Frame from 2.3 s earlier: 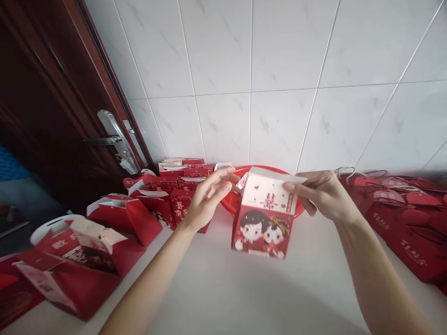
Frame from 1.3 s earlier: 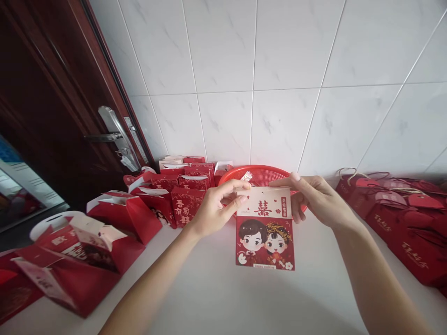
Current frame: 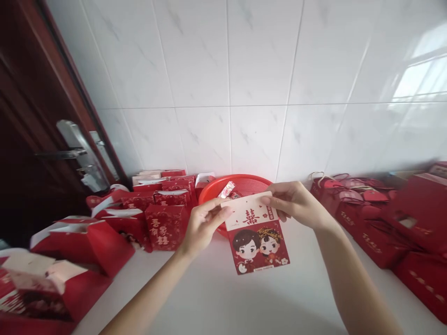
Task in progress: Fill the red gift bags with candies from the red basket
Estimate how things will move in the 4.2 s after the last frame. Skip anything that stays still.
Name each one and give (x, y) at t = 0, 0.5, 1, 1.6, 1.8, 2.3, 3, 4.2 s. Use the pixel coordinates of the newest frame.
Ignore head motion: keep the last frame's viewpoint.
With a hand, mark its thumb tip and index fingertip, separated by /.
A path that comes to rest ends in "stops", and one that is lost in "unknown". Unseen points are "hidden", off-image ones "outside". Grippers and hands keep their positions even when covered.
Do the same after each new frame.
cartoon couple gift bag: (256, 234) (295, 182) (371, 188) (439, 215) (437, 203) (440, 211) hidden hidden
red floral gift bag with calligraphy: (166, 226) (166, 226) (166, 226) (166, 226) (166, 226) (166, 226) (166, 226) (192, 259)
left hand: (232, 208)/(235, 204) (277, 333)/(287, 333) (276, 320)/(284, 333) (275, 317)/(284, 332) (275, 317)/(284, 331) (274, 317)/(286, 330) (281, 330)/(290, 334) (182, 236)/(172, 245)
right hand: (259, 202)/(266, 210) (318, 156)/(315, 169) (398, 161)/(401, 169) outside outside outside (377, 194)/(381, 194) (266, 285)/(259, 289)

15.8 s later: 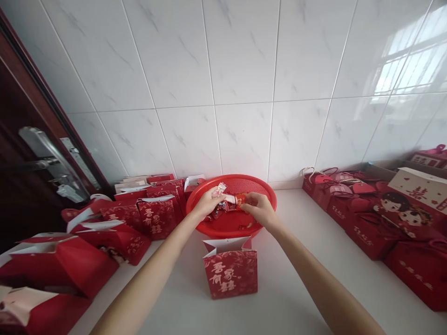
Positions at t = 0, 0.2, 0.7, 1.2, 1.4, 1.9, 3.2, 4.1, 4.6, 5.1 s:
handful of wrapped candies: (240, 199) (241, 199) (240, 196) (246, 193) (246, 192) (251, 194) (256, 193) (258, 192) (260, 192) (257, 191)
right hand: (241, 205)/(242, 205) (241, 201)/(246, 204) (237, 199)/(245, 201) (243, 192)/(248, 190) (243, 192)/(247, 194) (251, 186)/(253, 194) (257, 181)/(258, 190) stops

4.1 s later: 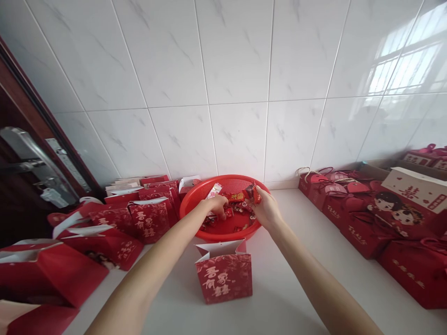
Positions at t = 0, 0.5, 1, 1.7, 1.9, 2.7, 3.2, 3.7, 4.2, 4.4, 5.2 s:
left hand: (224, 220)/(227, 211) (229, 216)/(221, 210) (241, 198)/(233, 194) (241, 196)/(241, 189) (239, 192)/(238, 190) (233, 187)/(233, 186) (236, 195)/(233, 184) (239, 197)/(235, 188) (235, 193)/(233, 190) (241, 192)/(240, 189) (253, 222)/(253, 210)
right hand: (253, 183)/(255, 189) (254, 182)/(256, 189) (252, 184)/(255, 190) (250, 185)/(254, 191) (250, 185)/(254, 190) (251, 185)/(255, 191) (248, 188)/(251, 191) (245, 187)/(251, 191) (252, 185)/(255, 188) stops

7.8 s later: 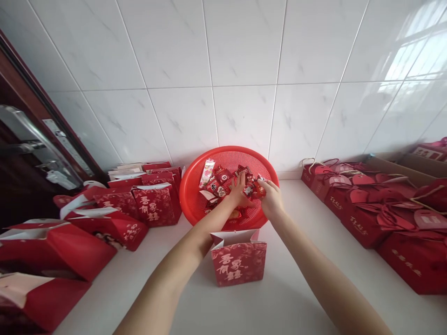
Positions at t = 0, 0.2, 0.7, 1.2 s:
red plastic basket: (229, 189) (234, 183) stops
left hand: (256, 203)/(251, 171) (254, 195)/(256, 174) (243, 185)/(254, 176) (236, 210)/(239, 192)

